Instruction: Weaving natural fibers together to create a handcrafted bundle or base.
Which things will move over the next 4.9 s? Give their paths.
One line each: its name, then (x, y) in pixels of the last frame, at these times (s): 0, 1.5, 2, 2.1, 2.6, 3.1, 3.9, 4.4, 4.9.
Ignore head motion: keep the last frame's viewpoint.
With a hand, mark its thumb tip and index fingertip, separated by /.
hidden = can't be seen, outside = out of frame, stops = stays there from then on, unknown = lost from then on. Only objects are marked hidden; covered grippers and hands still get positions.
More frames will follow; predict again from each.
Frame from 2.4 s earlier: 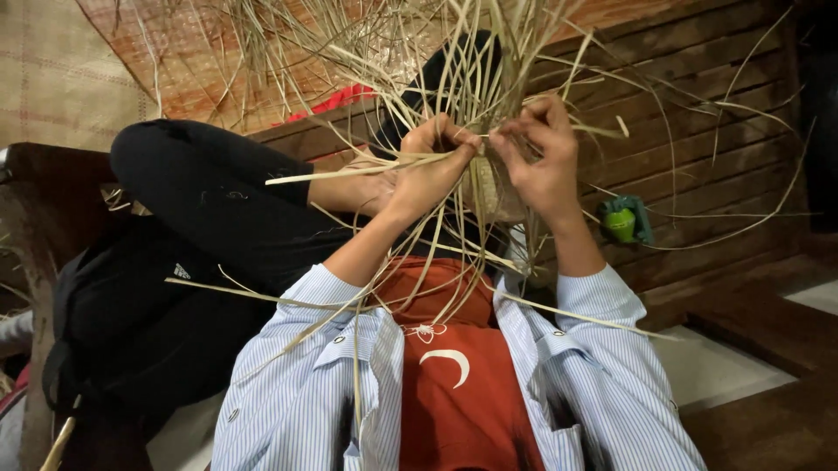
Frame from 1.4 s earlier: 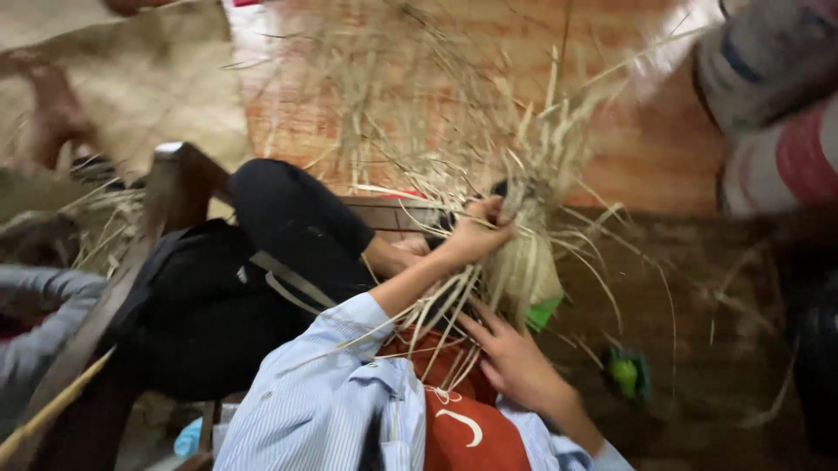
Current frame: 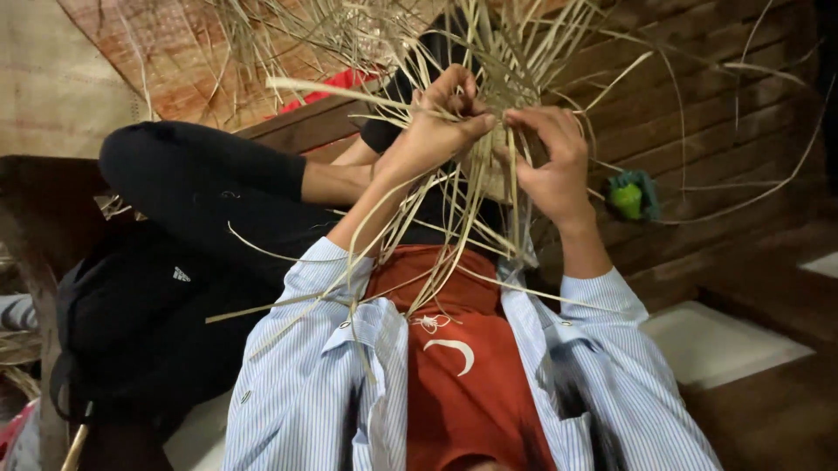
woven straw piece with loose strands: (498, 131) (496, 134) (497, 133) (499, 134) (503, 140) (500, 140) (466, 124) (488, 123) (487, 126)
left hand: (489, 122)/(471, 102) (492, 130)/(484, 105) (489, 132)/(482, 102) (491, 134)/(483, 99) (484, 123)/(486, 103) (494, 129)/(483, 87) (471, 123)/(456, 103) (482, 122)/(489, 122) (475, 125)/(482, 124)
right hand: (502, 154)/(509, 112) (508, 128)/(510, 111) (495, 147)/(499, 144) (492, 158)/(494, 142) (508, 136)/(504, 132) (515, 142)/(521, 134) (489, 137)/(491, 119) (509, 138)/(498, 110) (501, 128)/(502, 110)

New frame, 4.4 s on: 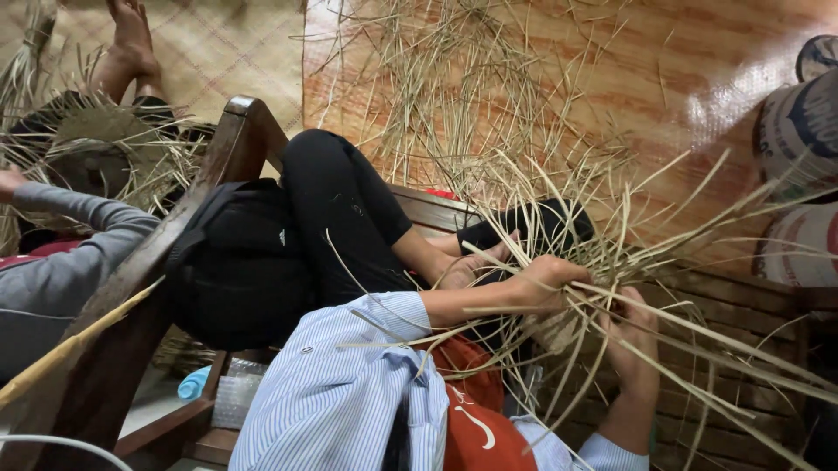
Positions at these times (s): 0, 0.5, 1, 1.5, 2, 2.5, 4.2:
woven straw piece with loose strands: (589, 294) (589, 295) (588, 296) (591, 293) (615, 296) (602, 311) (586, 300)
left hand: (584, 291)/(590, 294) (582, 290)/(589, 293) (584, 291)/(593, 290) (595, 288)/(591, 292) (580, 273)/(599, 267) (600, 322)/(601, 304) (572, 294)/(574, 287)
right hand: (601, 314)/(602, 290) (598, 303)/(604, 292) (590, 305)/(602, 296) (602, 286)/(609, 305) (464, 260)/(461, 243) (617, 323)/(625, 320) (583, 321)/(592, 305)

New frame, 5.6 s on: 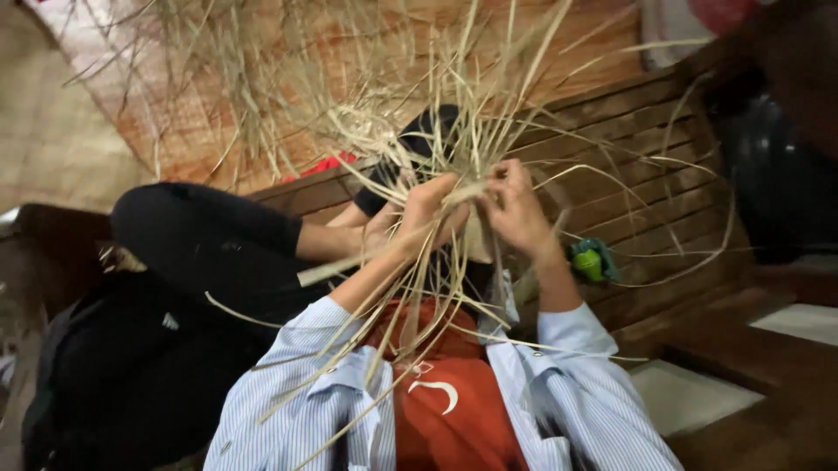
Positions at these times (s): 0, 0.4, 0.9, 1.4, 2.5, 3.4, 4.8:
left hand: (470, 205)/(469, 201) (461, 196)/(465, 188) (469, 201)/(467, 195) (465, 197)/(465, 189) (456, 187)/(477, 192) (464, 195)/(449, 155) (449, 190)/(440, 159)
right hand: (473, 193)/(479, 185) (472, 191)/(475, 182) (462, 216)/(466, 213) (463, 228)/(462, 231) (478, 193)/(482, 193) (470, 226)/(466, 226) (499, 265)/(465, 253)

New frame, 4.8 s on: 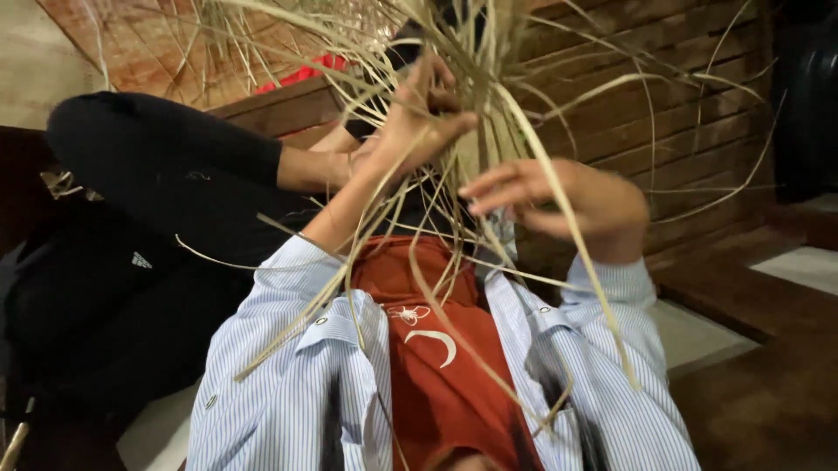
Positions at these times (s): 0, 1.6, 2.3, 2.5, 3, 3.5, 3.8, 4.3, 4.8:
woven straw piece with loose strands: (479, 111) (488, 127) (486, 127) (486, 125) (487, 115) (439, 98) (451, 108) (455, 112) (441, 146)
left hand: (461, 119)/(452, 78) (483, 124)/(481, 110) (480, 122)/(484, 109) (478, 122)/(481, 111) (471, 117)/(483, 109) (441, 113)/(440, 54) (448, 106)/(450, 103) (455, 112)/(463, 105) (474, 157)/(484, 151)
right hand: (518, 215)/(480, 200) (507, 126)/(505, 114) (490, 120)/(494, 107) (492, 117)/(495, 106) (492, 101)/(493, 90) (466, 91)/(470, 82) (469, 92)/(469, 83) (482, 85)/(493, 64) (393, 86)/(375, 78)

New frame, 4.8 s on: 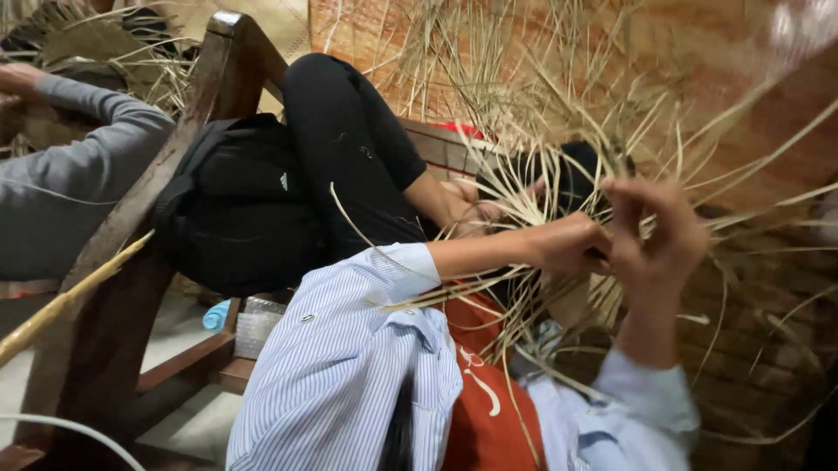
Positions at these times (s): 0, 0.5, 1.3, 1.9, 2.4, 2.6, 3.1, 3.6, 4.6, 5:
woven straw piece with loose strands: (596, 249) (623, 204) (616, 258) (616, 256) (610, 252) (614, 248) (615, 252) (615, 254) (603, 249) (616, 254)
left hand: (597, 270)/(608, 270) (617, 282)/(632, 270) (621, 255)/(617, 249) (609, 253)/(604, 252) (595, 249)/(590, 244) (609, 248)/(616, 233) (617, 252)/(623, 235) (603, 258)/(613, 237) (604, 249)/(602, 231) (605, 257)/(620, 245)
right hand: (613, 193)/(616, 183) (545, 248)/(532, 206) (622, 254)/(626, 251) (627, 242)/(633, 241) (598, 269)/(602, 261) (595, 271)/(607, 256) (616, 263)/(616, 255) (616, 248)/(674, 237) (591, 272)/(630, 263) (622, 256)/(642, 265)

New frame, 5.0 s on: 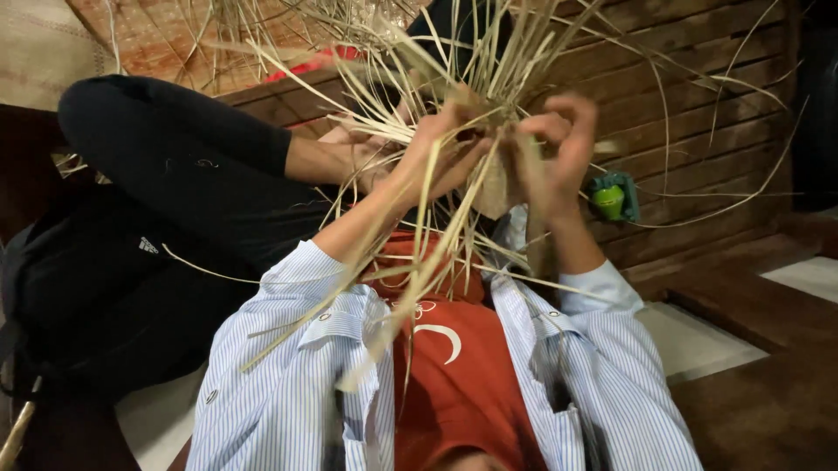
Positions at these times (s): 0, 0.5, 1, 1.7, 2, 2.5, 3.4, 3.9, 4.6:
left hand: (486, 143)/(492, 123) (495, 137)/(487, 103) (490, 136)/(477, 118) (488, 147)/(487, 128) (478, 144)/(493, 119) (473, 123)/(472, 118) (473, 136)/(461, 134) (482, 143)/(485, 133) (485, 132)/(485, 118)
right hand: (503, 131)/(525, 130) (503, 113)/(552, 73) (509, 144)/(505, 132) (488, 151)/(485, 137) (469, 141)/(456, 126) (488, 102)/(487, 93) (482, 161)/(478, 150) (500, 125)/(502, 119) (491, 127)/(495, 120)

